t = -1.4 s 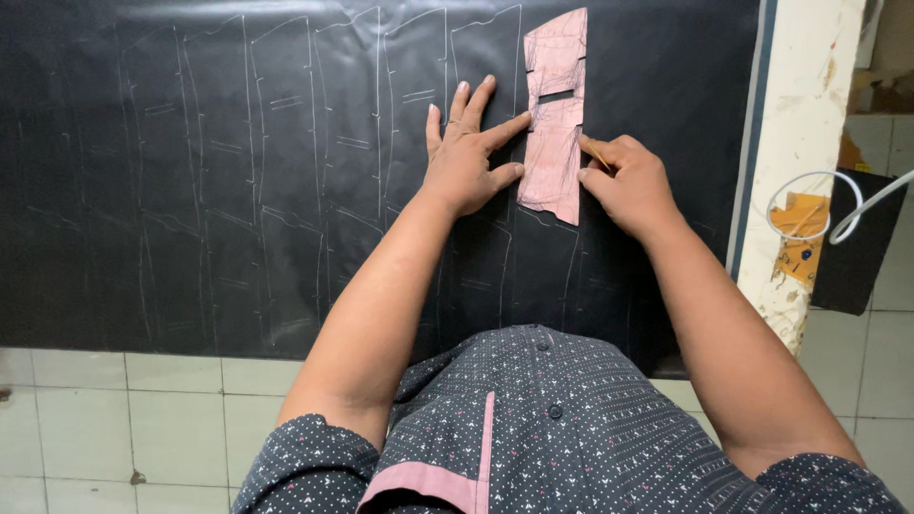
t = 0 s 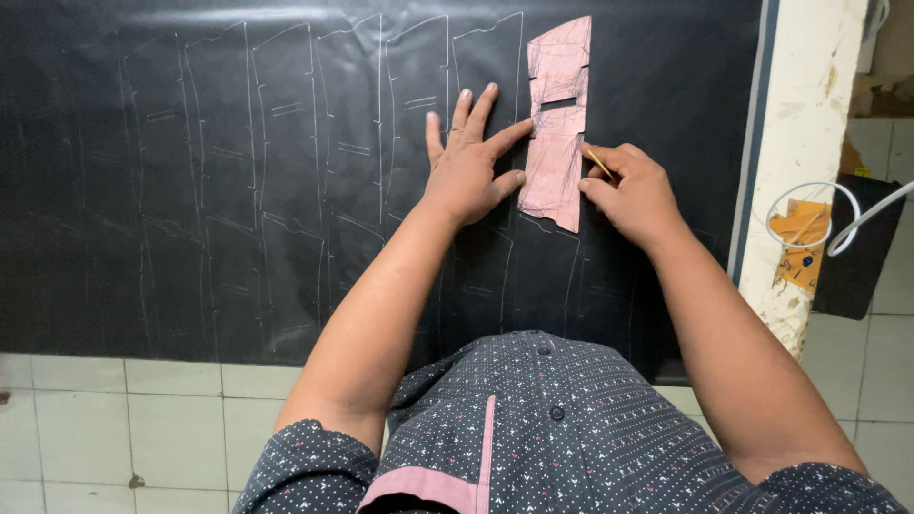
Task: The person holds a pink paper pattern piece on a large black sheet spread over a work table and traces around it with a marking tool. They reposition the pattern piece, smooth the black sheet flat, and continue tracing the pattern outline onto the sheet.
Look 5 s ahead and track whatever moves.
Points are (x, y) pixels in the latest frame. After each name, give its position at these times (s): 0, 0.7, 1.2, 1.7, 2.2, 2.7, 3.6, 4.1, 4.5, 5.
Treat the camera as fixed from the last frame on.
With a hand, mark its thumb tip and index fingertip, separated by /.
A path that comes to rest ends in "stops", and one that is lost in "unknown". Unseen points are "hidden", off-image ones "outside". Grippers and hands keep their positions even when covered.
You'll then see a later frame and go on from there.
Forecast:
thin yellow marking tool: (600, 164) (531, 169) (531, 174) (549, 120) (554, 51) (553, 15) (618, 54) (608, 131) (618, 145) (609, 246)
left hand: (521, 181)/(529, 124) (576, 243)/(580, 226) (582, 249)/(588, 228) (581, 195)/(584, 171) (579, 185)/(581, 167) (578, 185)/(579, 171) (573, 186)/(579, 174) (566, 187)/(578, 168) (553, 181)/(564, 163) (548, 179)/(561, 162)
right hand: (586, 185)/(585, 148) (517, 180)/(520, 178) (518, 184)/(523, 177) (540, 121)/(544, 120) (547, 55)/(553, 57) (545, 20)/(548, 16) (617, 51)/(615, 51) (611, 125)/(609, 123) (616, 148)/(613, 142) (601, 249)/(599, 241)

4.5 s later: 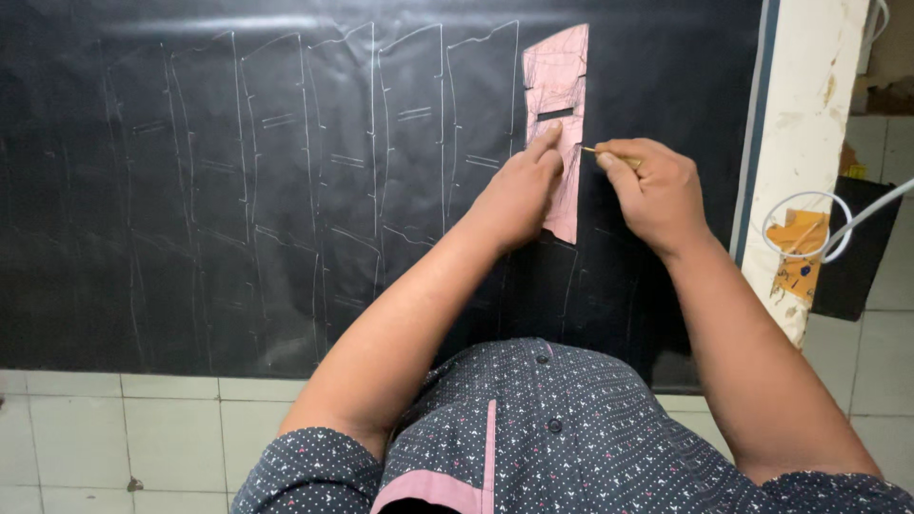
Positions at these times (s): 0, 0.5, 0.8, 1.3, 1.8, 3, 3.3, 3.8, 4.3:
pink paper pattern piece: (554, 131) (555, 132) (555, 131) (556, 129) (555, 130) (555, 130) (541, 142) (594, 191) (625, 131)
thin yellow marking tool: (608, 154) (600, 255) (576, 239) (562, 216) (575, 107) (606, 120) (605, 202) (659, 201) (674, 170)
left hand: (543, 188)/(554, 170) (538, 186)/(551, 170) (537, 185)/(543, 171) (543, 186)/(553, 172) (543, 202)/(564, 166) (544, 202)/(559, 172) (534, 200)/(507, 169) (558, 180)/(567, 163) (587, 195)/(598, 131)
right hand: (606, 158)/(603, 150) (592, 259)/(590, 251) (562, 239)/(562, 230) (551, 213)/(550, 208) (567, 108)/(565, 106) (618, 102)/(608, 111) (597, 207)/(580, 200) (637, 217)/(622, 215) (648, 169)/(654, 162)

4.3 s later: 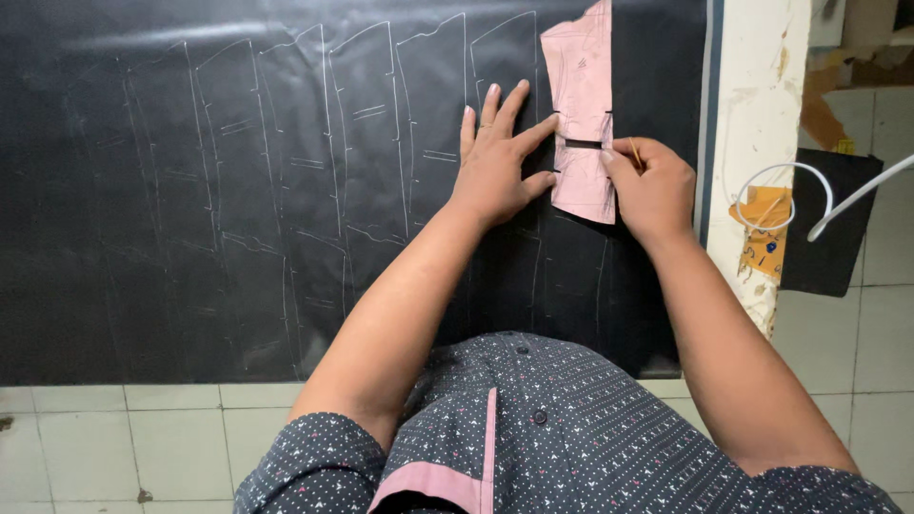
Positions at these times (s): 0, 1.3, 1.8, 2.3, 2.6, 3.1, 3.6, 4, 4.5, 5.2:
pink paper pattern piece: (583, 117) (577, 118) (578, 118) (578, 118) (577, 118) (574, 111) (575, 115) (575, 109) (561, 109) (564, 105)
thin yellow marking tool: (636, 154) (635, 164) (636, 164) (636, 165) (634, 166) (582, 126) (545, 170) (561, 145) (569, 88) outside
left hand: (550, 184)/(554, 119) (546, 185)/(552, 121) (548, 184)/(553, 120) (547, 184)/(552, 121) (547, 183)/(553, 119) (585, 226)/(583, 189) (594, 239)/(605, 213) (589, 225)/(590, 201) (594, 184)/(589, 160) (579, 179)/(584, 149)
right hand: (609, 155)/(616, 147) (612, 174)/(606, 150) (610, 173)/(606, 149) (610, 174)/(606, 150) (607, 176)/(605, 152) (586, 132)/(580, 135) (538, 181)/(542, 179) (553, 151)/(560, 151) (557, 87)/(566, 92) (554, 1)/(553, 1)

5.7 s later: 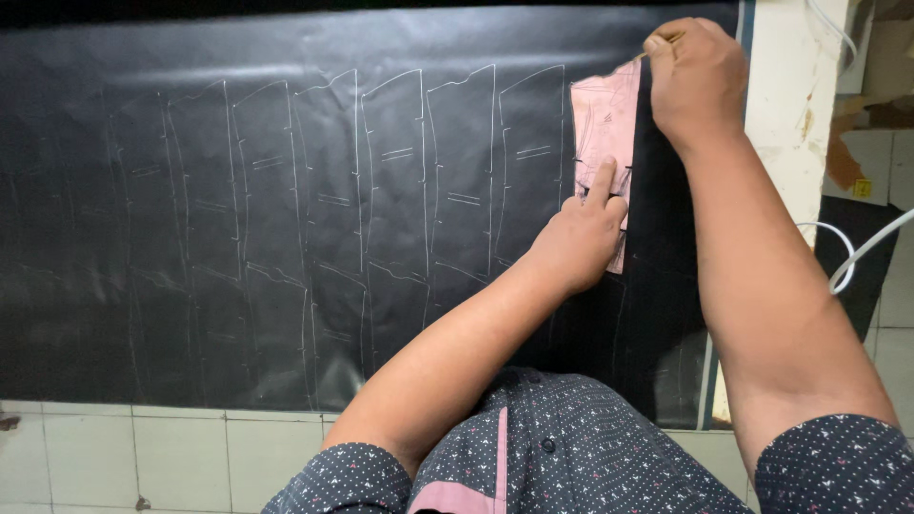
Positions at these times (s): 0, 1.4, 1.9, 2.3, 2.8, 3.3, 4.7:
pink paper pattern piece: (604, 163) (607, 171) (609, 172) (607, 172) (607, 171) (606, 171) (625, 220)
thin yellow marking tool: (657, 47) (658, 234) (659, 276) (639, 293) (641, 218) (646, 203) (702, 254)
left hand: (603, 237)/(611, 212) (593, 230)/(611, 202) (583, 245)/(613, 198) (580, 217)/(596, 208) (576, 227)/(598, 171) (576, 226)/(599, 168) (580, 190)/(600, 186)
right hand: (661, 49)/(659, 50) (652, 229)/(652, 229) (647, 277)/(647, 272) (627, 292)/(628, 282) (634, 217)/(631, 211) (639, 200)/(643, 199) (721, 225)/(675, 241)

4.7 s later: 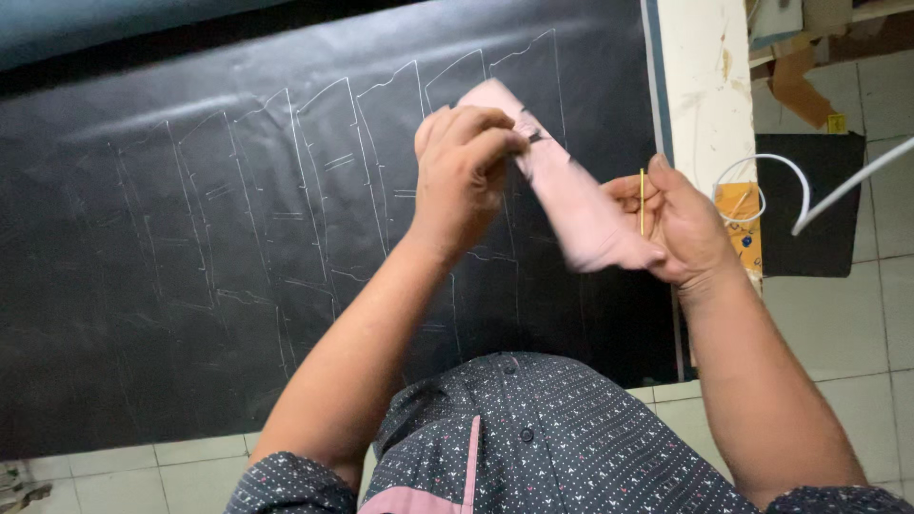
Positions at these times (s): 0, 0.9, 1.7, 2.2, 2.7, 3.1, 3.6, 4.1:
pink paper pattern piece: (557, 180) (614, 123) stops
thin yellow marking tool: (643, 201) (668, 153) stops
left hand: (502, 156)/(518, 148) (581, 190)/(583, 117) (586, 191)/(584, 117) (584, 190)/(584, 118) (586, 190)/(584, 118) (587, 190)/(583, 117) (587, 189)/(583, 117) (582, 184)/(597, 144)
right hand: (654, 170)/(615, 194) (643, 168)/(649, 155) stops

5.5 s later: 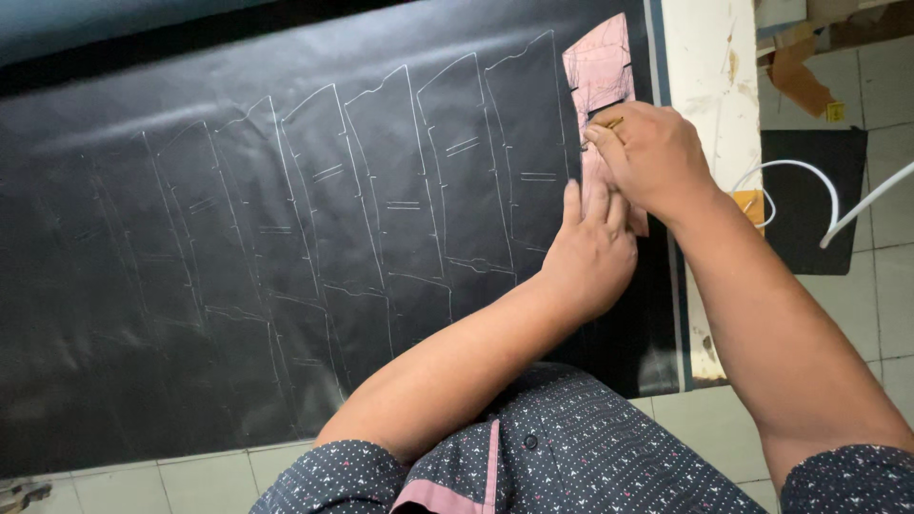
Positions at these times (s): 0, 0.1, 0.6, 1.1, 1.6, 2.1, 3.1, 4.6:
thin yellow marking tool: (604, 130) (602, 120) (593, 61) (593, 22) outside (657, 51) (673, 216) (644, 125)
left hand: (624, 250)/(618, 222) (622, 240)/(617, 211) (616, 233)/(612, 222) (612, 232)/(612, 219) (612, 232)/(614, 214) (611, 235)/(612, 218) (591, 228)/(613, 214) (578, 217)/(597, 199)
right hand: (593, 130)/(595, 129) (590, 125)/(595, 124) (588, 64)/(592, 62) (584, 30)/(585, 36) (655, 3)/outside (653, 55)/(649, 57) (666, 213)/(667, 211) (635, 128)/(633, 130)

